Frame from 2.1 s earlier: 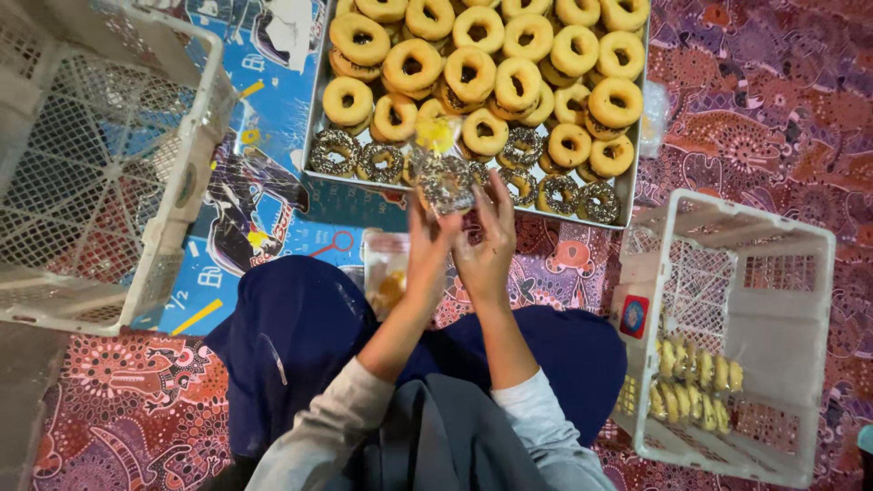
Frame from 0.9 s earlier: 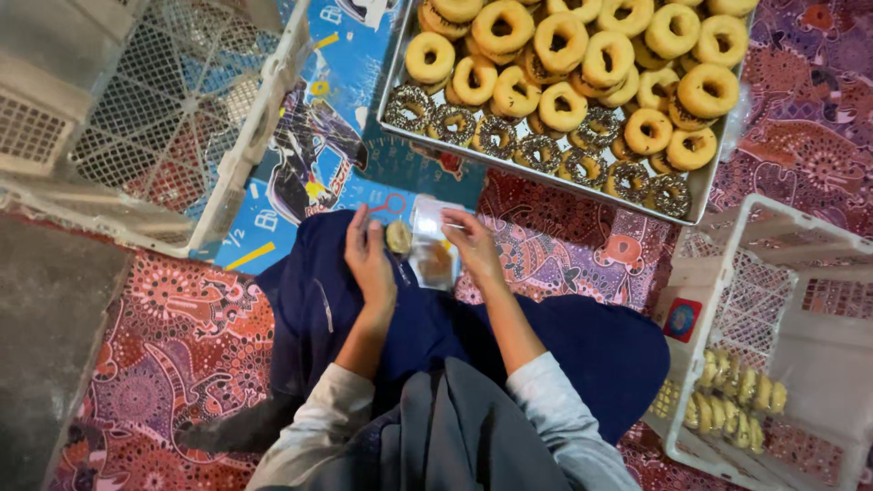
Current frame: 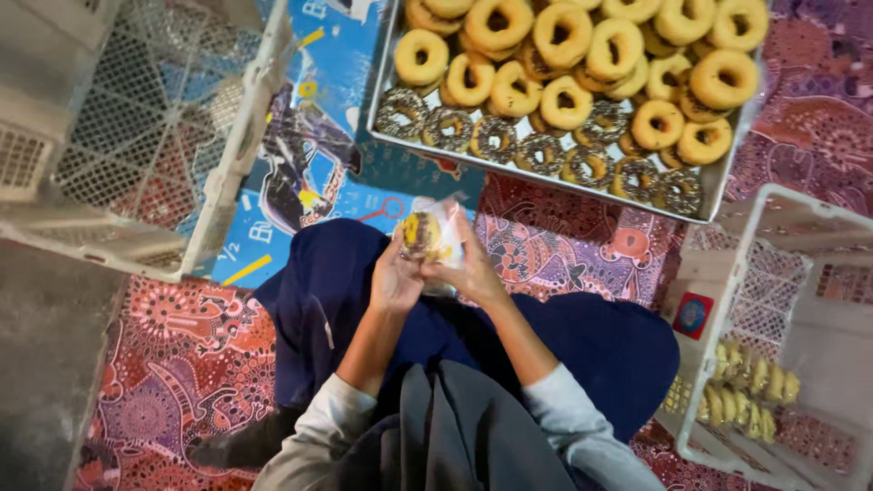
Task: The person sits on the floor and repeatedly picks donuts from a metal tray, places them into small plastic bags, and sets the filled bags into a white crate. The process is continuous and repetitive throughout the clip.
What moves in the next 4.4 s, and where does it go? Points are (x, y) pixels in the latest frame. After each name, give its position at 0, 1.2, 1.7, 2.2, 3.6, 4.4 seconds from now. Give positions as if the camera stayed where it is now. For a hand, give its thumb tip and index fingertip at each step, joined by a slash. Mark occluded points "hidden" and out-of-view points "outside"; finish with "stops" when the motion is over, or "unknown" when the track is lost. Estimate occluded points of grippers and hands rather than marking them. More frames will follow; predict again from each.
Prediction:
chocolate sprinkle donut: (420, 235) (578, 150) stops
clear plastic bag with yellow logo: (427, 229) (499, 270) (533, 279) (741, 165) stops
left hand: (398, 229)/(416, 219) (479, 245)/(483, 227) (463, 250)/(463, 236) (441, 236)/(445, 226) (425, 240)/(425, 238) (425, 244)/(427, 246)
right hand: (426, 264)/(448, 208) (530, 274)/(528, 266) (526, 277)/(517, 269) (527, 234)/(537, 221) (468, 255)/(480, 223) (463, 255)/(461, 250)

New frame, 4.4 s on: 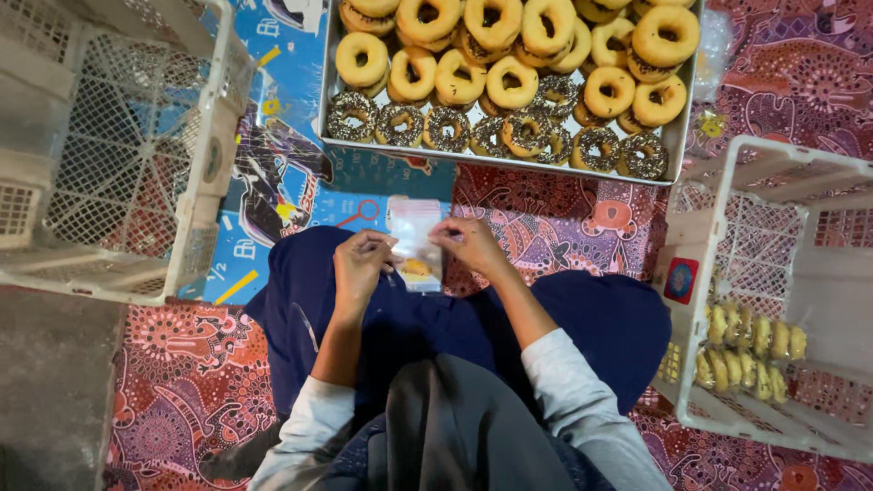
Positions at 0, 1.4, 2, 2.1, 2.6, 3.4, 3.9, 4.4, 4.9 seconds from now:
chocolate sprinkle donut: (527, 134) (527, 134) (454, 209) (425, 208) (423, 200) (331, 309) (352, 289) (350, 309) (374, 289)
clear plastic bag with yellow logo: (416, 245) (415, 200) (393, 177) (408, 189) (412, 190) (334, 306) (344, 280) (348, 303) (373, 289)
left hand: (391, 240)/(394, 242) (396, 165)/(391, 165) (351, 158)/(376, 158) (359, 166)/(383, 157) (447, 262)/(399, 205) (325, 294)/(327, 281) (313, 287)/(308, 273) (315, 303)/(322, 299) (356, 304)/(355, 305)
right hand: (433, 247)/(431, 242) (484, 189)/(482, 174) (452, 233)/(467, 189) (435, 240)/(452, 202) (430, 226)/(443, 175) (329, 294)/(308, 280) (368, 305)/(357, 269) (353, 281)/(358, 281) (391, 286)/(395, 274)

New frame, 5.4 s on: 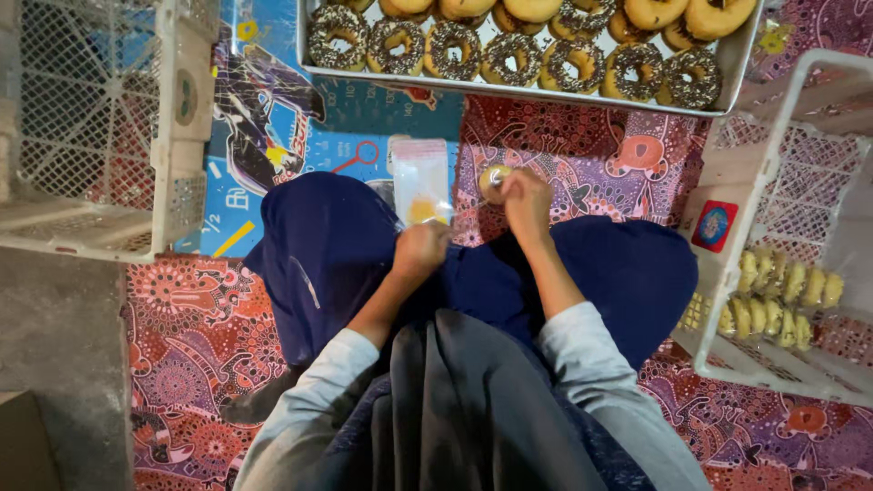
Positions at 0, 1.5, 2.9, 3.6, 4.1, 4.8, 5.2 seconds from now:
chocolate sprinkle donut: outside outside (349, 214) (338, 267) (346, 269) (389, 229) (491, 187)
clear plastic bag with yellow logo: (423, 188) (468, 97) (362, 217) (338, 256) (340, 255) (389, 228) (490, 187)
left hand: (447, 230)/(440, 236) (433, 61)/(429, 62) (360, 228)/(359, 222) (309, 258)/(312, 246) (291, 253)/(312, 239) (381, 253)/(375, 255) (414, 180)/(411, 179)
right hand: (506, 181)/(504, 181) outside (395, 225)/(385, 203) (335, 206)/(312, 181) (357, 244)/(343, 231) (417, 228)/(426, 211) (500, 176)/(521, 150)

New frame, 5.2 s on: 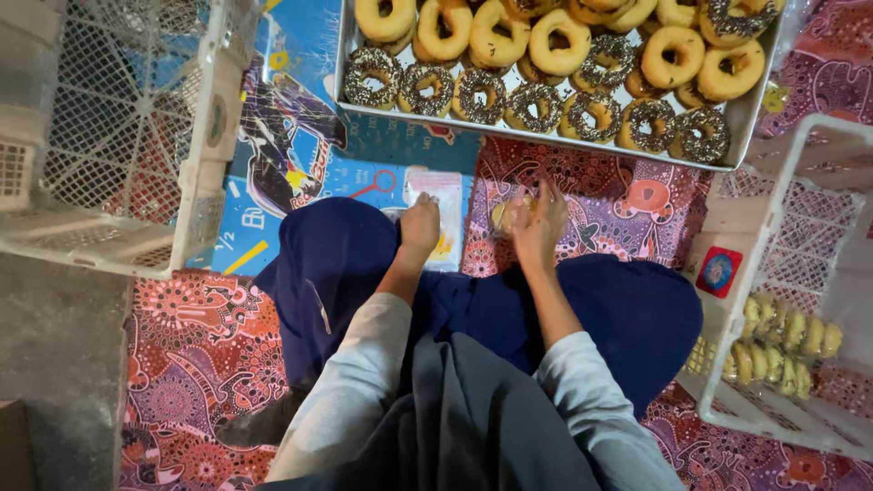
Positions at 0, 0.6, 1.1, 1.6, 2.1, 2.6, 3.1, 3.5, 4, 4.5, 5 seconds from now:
chocolate sprinkle donut: (510, 214) (531, 207) stops
chocolate sprinkle donut: (741, 11) (741, 11) (741, 11) (741, 11) (741, 11) (637, 123) (547, 131) (520, 156) (518, 146) (373, 305) (363, 298)
clear plastic bag with yellow logo: (510, 214) (531, 207) stops
clear plastic bag with yellow logo: (435, 215) (456, 181) (554, 171) (648, 116) (615, 87) (551, 76) (531, 100) (495, 124) (515, 142) (369, 297) (359, 298)
left hand: (433, 201)/(431, 200) (447, 171)/(441, 151) (538, 185)/(539, 185) (635, 185)/(607, 108) (591, 35)/(584, 28) (507, 27)/(528, 22) (484, 48)/(489, 34) (460, 70)/(456, 75) (531, 217)/(491, 148) (347, 280)/(359, 281) (345, 278)/(348, 267)
right hand: (520, 204)/(542, 180) (486, 214)/(496, 187) (574, 206)/(566, 183) (616, 140)/(651, 101) (723, 35)/(790, 15) (623, 158)/(673, 96) (544, 159)/(592, 115) (515, 175)/(548, 136) (515, 183)/(535, 125) (381, 296)/(385, 284) (355, 292)/(328, 279)

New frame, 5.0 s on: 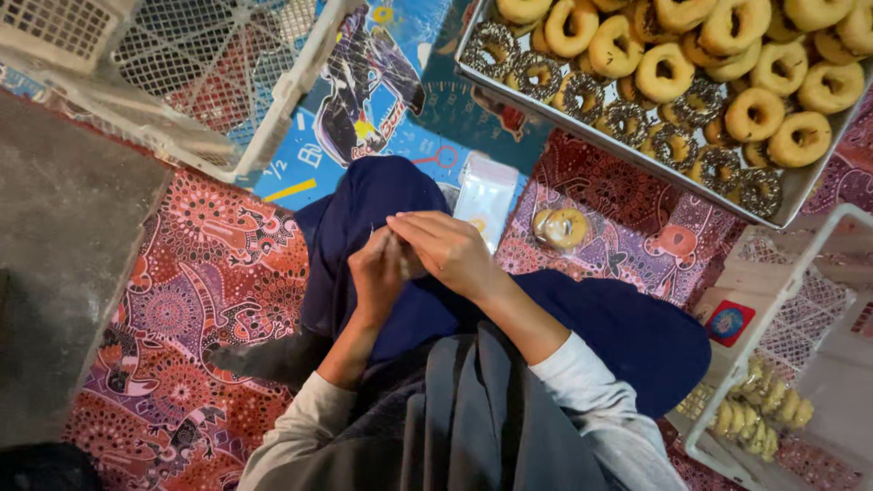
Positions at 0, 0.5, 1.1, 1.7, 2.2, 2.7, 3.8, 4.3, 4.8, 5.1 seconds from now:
chocolate sprinkle donut: hidden hidden hidden (572, 234) (547, 233) (826, 339) hidden hidden hidden hidden
chocolate sprinkle donut: (563, 228) (563, 228) (563, 228) (576, 232) (555, 228) (836, 340) hidden hidden hidden hidden
chocolate sprinkle donut: (408, 255) (430, 224) (400, 211) (579, 228) (557, 222) (848, 339) hidden hidden hidden hidden
clear plastic bag with yellow logo: hidden hidden hidden (572, 234) (547, 233) (826, 339) hidden hidden hidden hidden
clear plastic bag with yellow logo: (563, 228) (563, 228) (563, 228) (576, 232) (555, 228) (836, 340) hidden hidden hidden hidden
clear plastic bag with yellow logo: (408, 252) (428, 216) (398, 211) (577, 228) (553, 222) (843, 340) hidden hidden hidden hidden
clear plastic bag with yellow logo: (484, 202) (484, 202) (484, 202) (484, 202) (484, 202) (493, 201) (666, 241) (720, 195) (645, 154) (585, 121)
left hand: (392, 233)/(397, 224) (407, 233)/(399, 216) (374, 234)/(379, 244) (560, 213)/(550, 209) (541, 223)/(537, 223) (488, 200)/(492, 186) (657, 245)/(685, 221) (668, 238)/(696, 224) (624, 119)/(615, 106) (547, 82)/(569, 89)
right hand: (413, 242)/(395, 222) (429, 252)/(429, 215) (436, 224)/(436, 228) (589, 223)/(589, 222) (554, 221)/(558, 218) (794, 334)/(809, 325) (645, 229)/(644, 213) (670, 232)/(699, 200) (743, 124)/(795, 111) (757, 134)/(798, 117)

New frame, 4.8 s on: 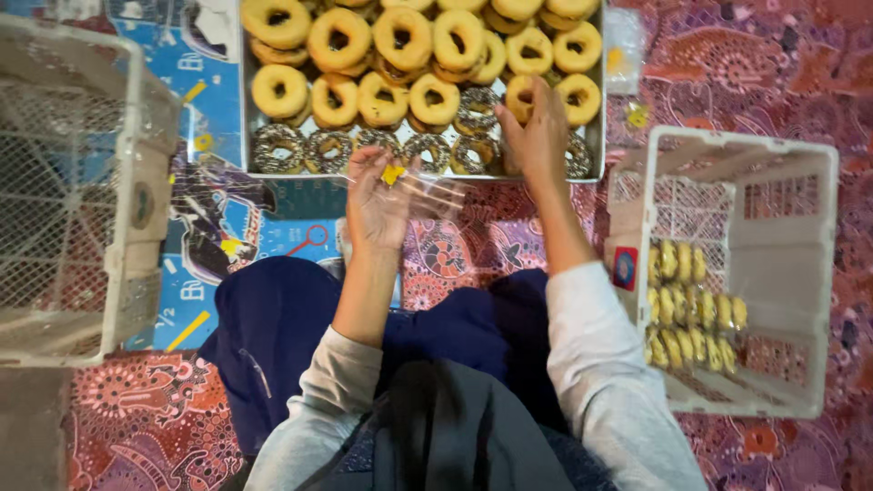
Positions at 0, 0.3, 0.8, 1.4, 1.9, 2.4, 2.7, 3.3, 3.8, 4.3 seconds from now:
chocolate sprinkle donut: (527, 97) (508, 114) (374, 204) (296, 314) (285, 353) (310, 340) (320, 350) (368, 296) (411, 259) (427, 247)
clear plastic bag with yellow logo: (411, 187) (357, 180) (345, 193) (288, 313) (276, 357) (301, 333) (313, 339) (366, 296) (411, 258) (427, 247)
clear plastic bag with yellow logo: hidden hidden hidden (333, 273) (333, 273) (333, 273) (333, 273) (333, 273) (361, 255) (346, 243)
left hand: (384, 165)/(373, 157) (311, 162)/(336, 158) (319, 191)/(350, 149) (260, 321)/(269, 308) (271, 342)/(269, 328) (269, 354)/(267, 346) (281, 342)/(294, 339) (344, 304)/(343, 304) (385, 262)/(382, 255) (366, 236)/(356, 218)
right hand: (501, 115)/(531, 88) (494, 128)/(530, 94) (375, 239)/(381, 189) (308, 313)/(304, 301) (268, 342)/(243, 328) (322, 343)/(315, 315) (322, 318)/(310, 321) (382, 284)/(388, 272) (399, 238)/(410, 218) (379, 253)/(371, 231)

